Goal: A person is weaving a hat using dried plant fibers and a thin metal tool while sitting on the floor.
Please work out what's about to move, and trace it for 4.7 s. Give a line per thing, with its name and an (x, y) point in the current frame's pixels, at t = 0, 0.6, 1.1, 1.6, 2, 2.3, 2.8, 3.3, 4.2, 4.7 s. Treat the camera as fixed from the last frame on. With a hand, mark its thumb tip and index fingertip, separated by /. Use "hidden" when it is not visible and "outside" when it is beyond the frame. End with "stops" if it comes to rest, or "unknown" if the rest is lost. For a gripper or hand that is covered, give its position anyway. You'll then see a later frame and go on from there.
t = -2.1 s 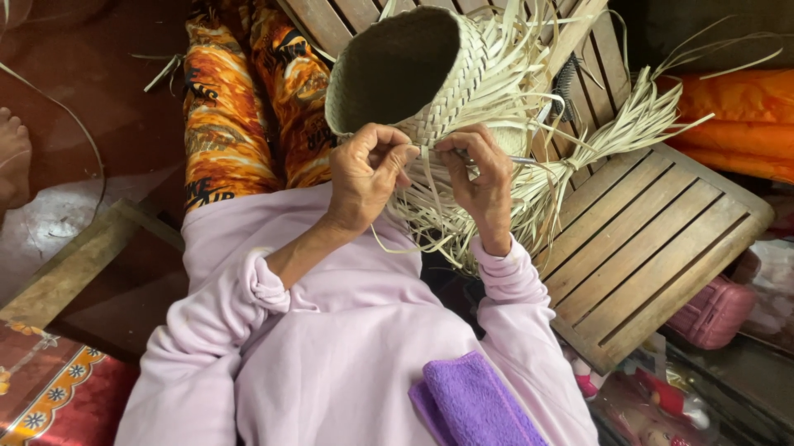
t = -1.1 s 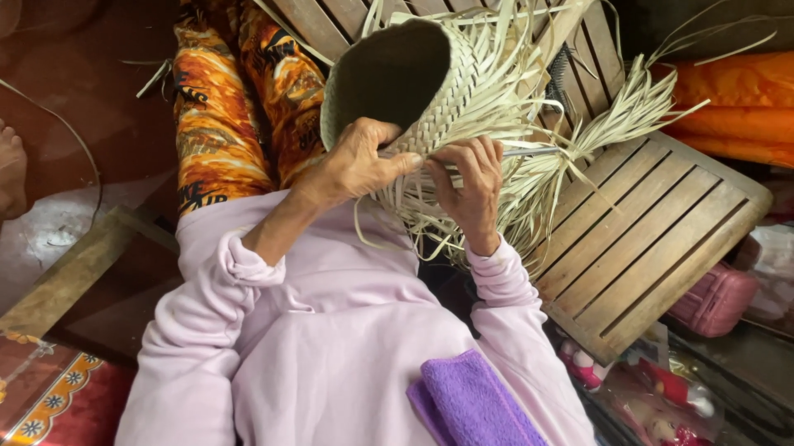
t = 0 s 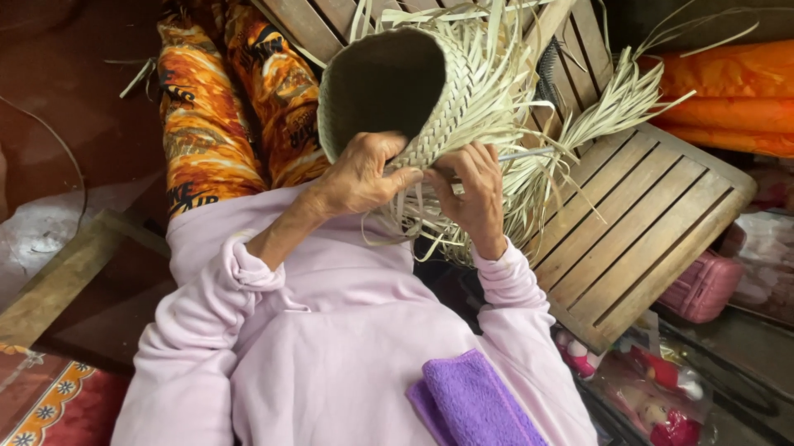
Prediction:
woven straw hat with loose fibers: (428, 119) (428, 119) (424, 120) (418, 118) (412, 112) (410, 109) (408, 111) (406, 111) (401, 102) (406, 101)
thin metal weaving tool: (504, 156) (506, 149) (502, 151) (638, 145) (683, 257) (500, 194) (467, 157) (492, 151) (484, 156) (486, 142)
left hand: (417, 171)/(390, 171) (417, 175)/(390, 176) (408, 174)/(380, 177) (400, 168)/(375, 176) (395, 157)/(361, 163) (395, 146)/(373, 162) (404, 162)/(364, 167) (403, 163)/(357, 166) (388, 130)/(355, 153) (398, 135)/(365, 148)
right hand: (422, 171)/(436, 169) (424, 173)/(449, 166) (419, 173)/(443, 169) (617, 129)/(612, 139) (742, 267)/(697, 231) (469, 194)/(471, 170) (443, 141)/(442, 156) (470, 131)/(463, 148) (416, 151)/(417, 154) (401, 150)/(411, 157)

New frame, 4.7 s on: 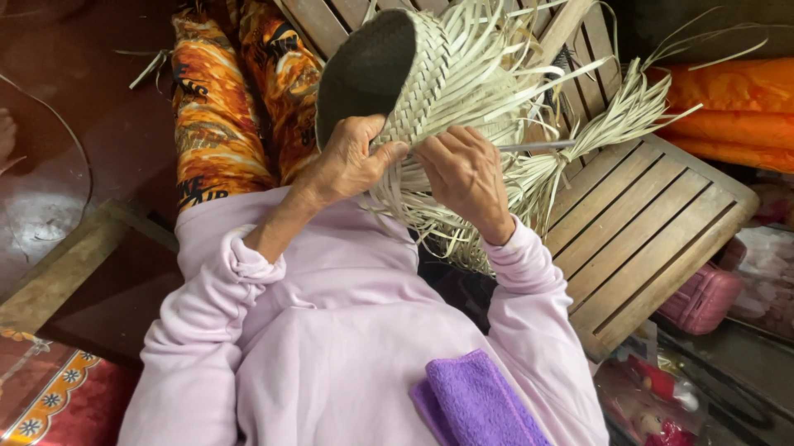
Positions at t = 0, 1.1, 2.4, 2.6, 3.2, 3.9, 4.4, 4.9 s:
woven straw hat with loose fibers: (422, 105) (423, 97) (426, 124) (434, 128) (418, 112) (415, 105) stops
thin metal weaving tool: (499, 149) (475, 124) (487, 156) (494, 160) (477, 152) (463, 149) (464, 151) (468, 171)
left hand: (412, 139)/(379, 150) (404, 154)/(399, 103) (168, 23)/(194, 17) (139, 44)/(155, 29) (382, 175)/(388, 173) (386, 156)/(383, 160) (390, 145)/(385, 152) (388, 145)/(383, 147)
right hand: (414, 153)/(424, 161) (413, 143)/(420, 138) (420, 171)/(425, 175) (434, 177)/(436, 180) (418, 158)/(423, 157) (414, 150)/(422, 149) (414, 148)/(418, 148) (415, 151)/(408, 149)

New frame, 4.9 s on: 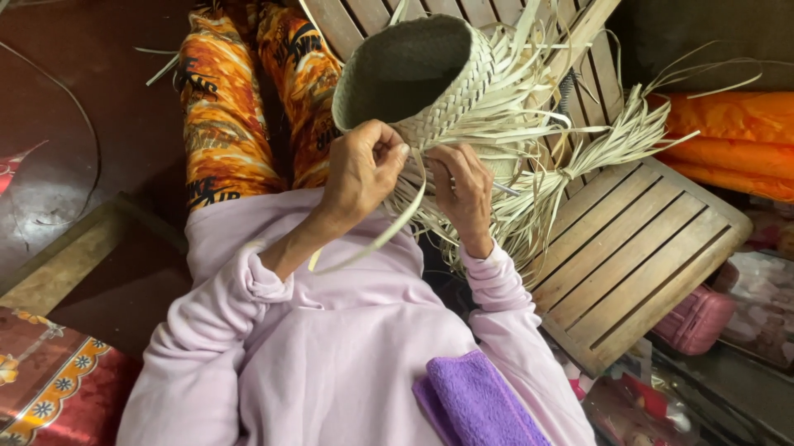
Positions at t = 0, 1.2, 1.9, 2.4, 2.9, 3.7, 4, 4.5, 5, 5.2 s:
thin metal weaving tool: (481, 178) (641, 170) (522, 143) (516, 124) (530, 111) (513, 178) (517, 176) (511, 141) (496, 137) (494, 139)
left hand: (405, 149)/(399, 151) (411, 148)/(378, 161) (419, 150)/(405, 160) (432, 152)/(397, 165) (428, 153)/(381, 160) (404, 140)/(385, 160) (405, 151)/(387, 162) (409, 154)/(404, 158) (418, 155)/(408, 114) (422, 135)/(408, 97)
right hand: (430, 156)/(424, 154) (638, 156)/(636, 141) (514, 134)/(510, 131) (509, 116)/(514, 117) (524, 101)/(526, 111) (456, 167)/(450, 172) (463, 163)/(454, 170) (442, 153)/(440, 161) (430, 146)/(434, 146) (429, 145)/(432, 146)

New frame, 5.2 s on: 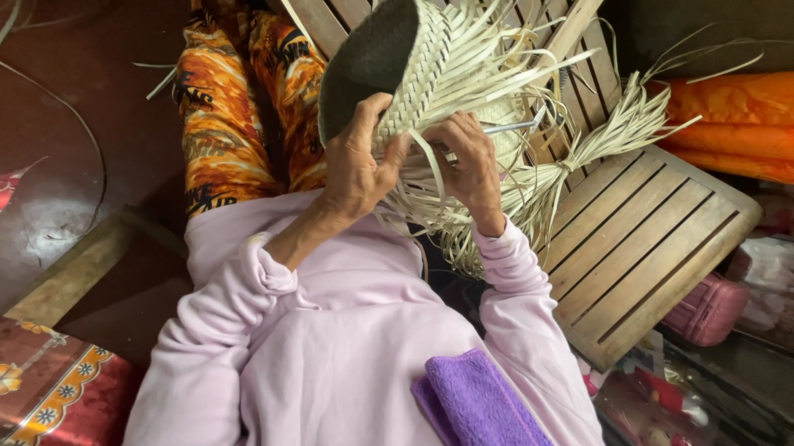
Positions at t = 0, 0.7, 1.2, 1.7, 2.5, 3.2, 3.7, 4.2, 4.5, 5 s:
woven straw hat with loose fibers: (422, 93) (426, 113) (433, 129) (433, 127) (427, 106) (429, 103) (436, 98) (436, 96) (436, 104) (437, 103)
thin metal weaving tool: (481, 131) (475, 143) (492, 168) (492, 171) (478, 159) (474, 160) (478, 161) (474, 161) (480, 171) (490, 187)
left hand: (408, 131)/(392, 94) (286, 28)/(284, 30) (199, 46)/(207, 60) (365, 170)/(384, 172) (391, 161)/(388, 167) (393, 157)/(397, 165) (403, 149)/(404, 155) (402, 144)/(403, 148) (407, 141)/(402, 149) (406, 139)/(403, 124)
right hand: (417, 141)/(420, 142) (413, 158)/(414, 163) (436, 187)/(436, 189) (432, 176)/(433, 180) (422, 155)/(426, 158) (424, 153)/(427, 158) (431, 151)/(433, 155) (430, 146)/(430, 149) (427, 153)/(423, 155) (445, 160)/(426, 149)

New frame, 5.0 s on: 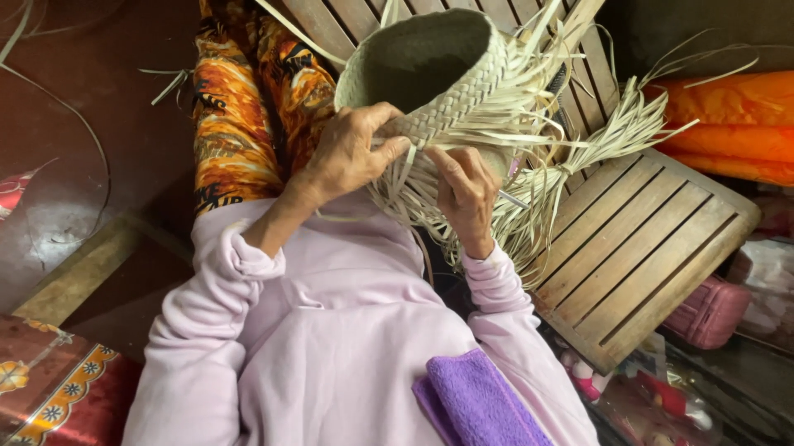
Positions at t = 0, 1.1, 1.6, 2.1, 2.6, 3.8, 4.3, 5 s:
thin metal weaving tool: (490, 186) (467, 178) (459, 158) (481, 147) (479, 135) (506, 135) (481, 142) (502, 128)
left hand: (407, 140)/(404, 125) (396, 151)/(376, 159) (414, 149)/(387, 160) (403, 144)/(388, 155) (391, 137)/(396, 125) (394, 154)/(391, 153) (409, 167)/(403, 160) (419, 164)/(398, 169)
right hand: (445, 160)/(426, 149) (448, 158)/(437, 145) (440, 144)/(439, 146) (458, 137)/(452, 133) (459, 124)/(461, 145) (476, 121)/(472, 145) (465, 124)/(463, 133) (491, 111)/(490, 119)

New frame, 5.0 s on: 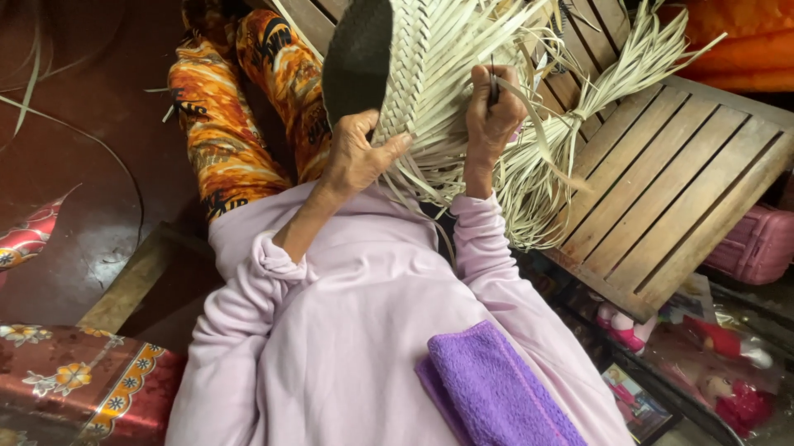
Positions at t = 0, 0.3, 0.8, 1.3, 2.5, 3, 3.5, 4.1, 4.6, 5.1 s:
thin metal weaving tool: (493, 84) (491, 82) (487, 86) (472, 104) (461, 110) (465, 114) (466, 112) (463, 119) stops
left hand: (409, 137)/(389, 145) (406, 138)/(386, 147) (397, 125)/(372, 144) (398, 120)/(375, 139) (398, 87)/(389, 108) (419, 80)/(394, 91) (422, 68)/(397, 83) (416, 64)/(394, 74) (428, 53)/(397, 64) (434, 37)/(392, 54)
right hand: (478, 69)/(480, 77) (479, 65)/(477, 83) (472, 71)/(470, 79) (450, 89)/(449, 85) (446, 98)/(449, 93) (453, 104)/(457, 101) (455, 103)/(457, 101) (455, 110)/(455, 110) stops

